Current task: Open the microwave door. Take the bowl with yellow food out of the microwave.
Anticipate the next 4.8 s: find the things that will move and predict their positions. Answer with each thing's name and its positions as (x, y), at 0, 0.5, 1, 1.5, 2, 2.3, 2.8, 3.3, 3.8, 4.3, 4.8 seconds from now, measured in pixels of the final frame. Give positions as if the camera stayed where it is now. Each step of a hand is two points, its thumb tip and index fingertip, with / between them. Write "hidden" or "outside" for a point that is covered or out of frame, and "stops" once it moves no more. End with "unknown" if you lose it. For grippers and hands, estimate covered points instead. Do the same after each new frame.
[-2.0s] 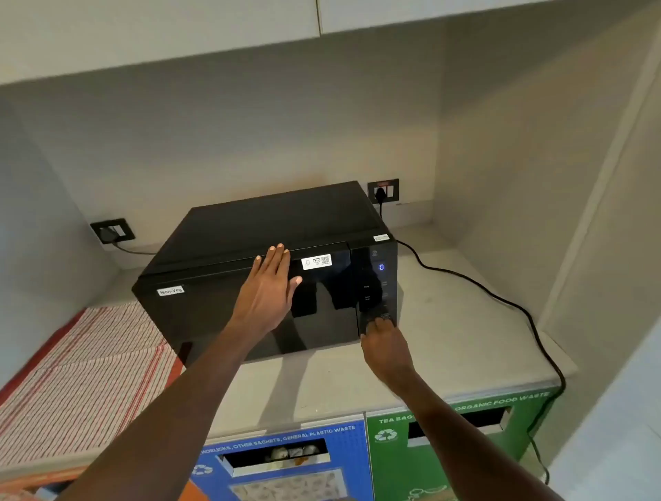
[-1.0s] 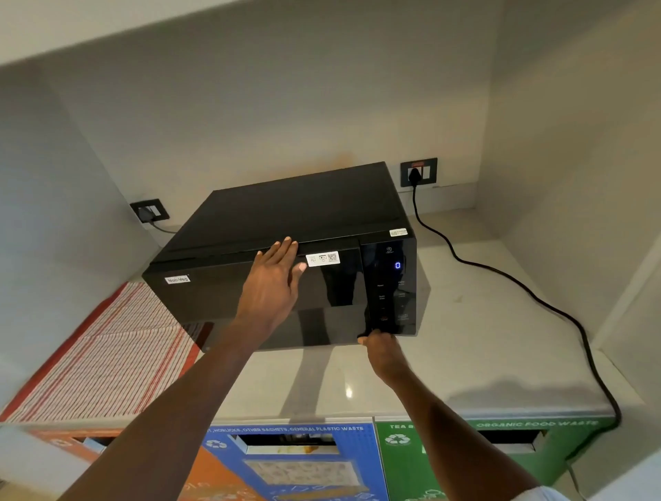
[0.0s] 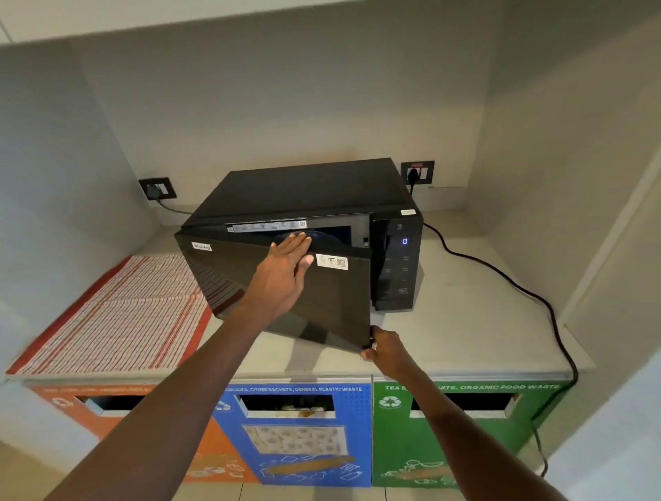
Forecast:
black microwave door: (279, 289) (254, 320) (223, 345) (174, 367) (146, 376) (140, 374) (143, 366) (141, 367) (146, 357) stops
left hand: (307, 256)/(307, 236) (269, 289)/(273, 264) (212, 317)/(223, 291) (159, 332)/(173, 306) (110, 346)/(126, 317) (97, 347)/(112, 320) (84, 344)/(100, 318) (148, 326)/(149, 318) (221, 297)/(223, 313) (251, 272)/(256, 281) (258, 258)/(263, 268)
right hand: (363, 354)/(364, 336) (349, 418)/(350, 409) (326, 402)/(325, 391) (194, 413)/(196, 401) (125, 461)/(127, 438) (97, 463)/(99, 442) (91, 462)/(89, 438) (227, 373)/(227, 360) (304, 324)/(305, 333) (332, 282)/(327, 291) (310, 250)/(313, 263)

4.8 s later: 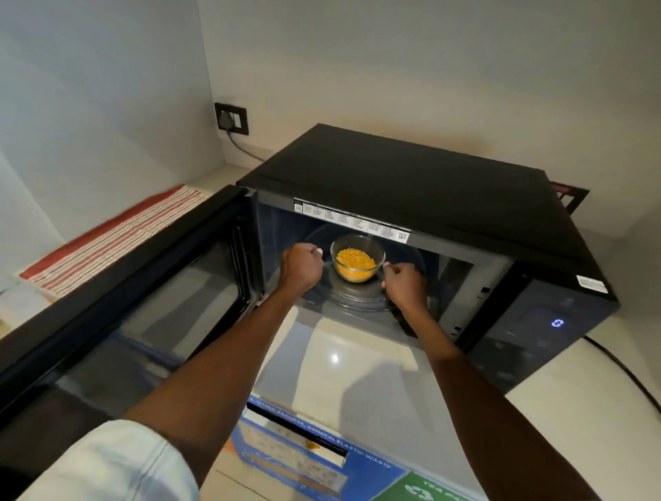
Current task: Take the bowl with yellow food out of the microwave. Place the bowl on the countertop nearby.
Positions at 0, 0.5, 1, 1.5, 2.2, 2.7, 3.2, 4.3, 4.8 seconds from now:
glass bowl of yellow food: (356, 259) (356, 261) (345, 268) (324, 289) (293, 321) (273, 270) (208, 200) (151, 218) (158, 242)
left hand: (318, 250)/(318, 264) (338, 248)/(334, 267) (320, 260)/(318, 273) (288, 288)/(292, 293) (238, 301)/(235, 317) (213, 237)/(210, 251) (141, 169)/(136, 183) (110, 197)/(100, 206) (116, 228)/(107, 237)
right hand: (386, 262)/(383, 279) (380, 255)/(383, 269) (370, 259)/(373, 270) (351, 278)/(358, 302) (336, 314)/(338, 357) (316, 253)/(333, 296) (248, 179)/(259, 212) (168, 212)/(159, 212) (167, 237)/(166, 239)

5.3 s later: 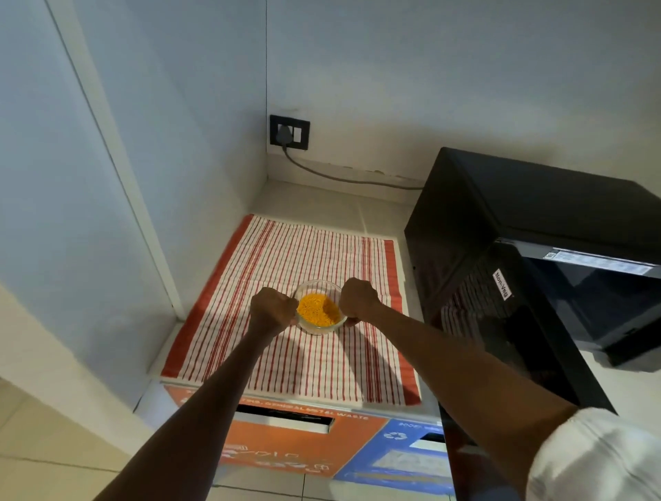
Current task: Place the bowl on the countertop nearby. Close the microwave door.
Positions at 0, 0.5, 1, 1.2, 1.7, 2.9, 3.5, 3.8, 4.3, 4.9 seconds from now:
black microwave door: (496, 367) (496, 367) (496, 367) (496, 367) (496, 367) (556, 384) (573, 354) (572, 338) (565, 320) (569, 315)
left hand: (304, 331)/(293, 326) (299, 307)/(286, 328) (314, 280)/(319, 276) (358, 283)/(357, 281) (521, 356)/(499, 322) (628, 353)/(598, 273) (644, 316)/(623, 284) (620, 300)/(611, 275) (587, 292)/(592, 260) (572, 286)/(587, 247)
right hand: (341, 301)/(347, 303) (345, 311)/(349, 310) (404, 263)/(402, 257) (447, 240)/(451, 245) (540, 276)/(542, 285) outside/(642, 341) outside outside outside outside

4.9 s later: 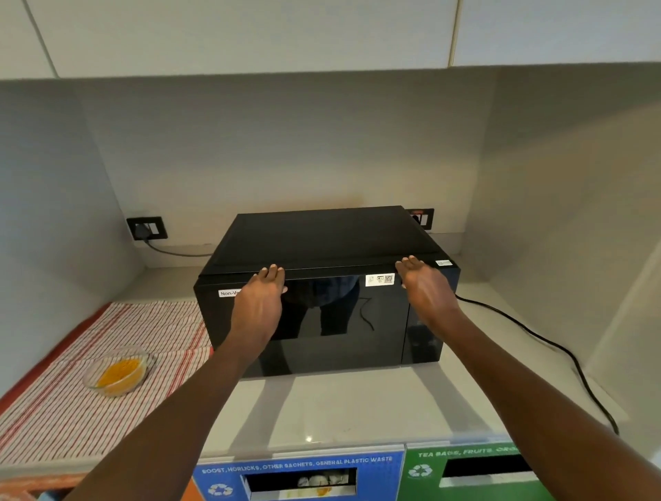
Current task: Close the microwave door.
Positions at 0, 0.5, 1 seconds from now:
left hand: (273, 298)/(277, 265) (275, 301)/(276, 265) (293, 254)/(276, 228)
right hand: (407, 289)/(401, 258) (407, 289)/(402, 257) (431, 310)/(425, 308)

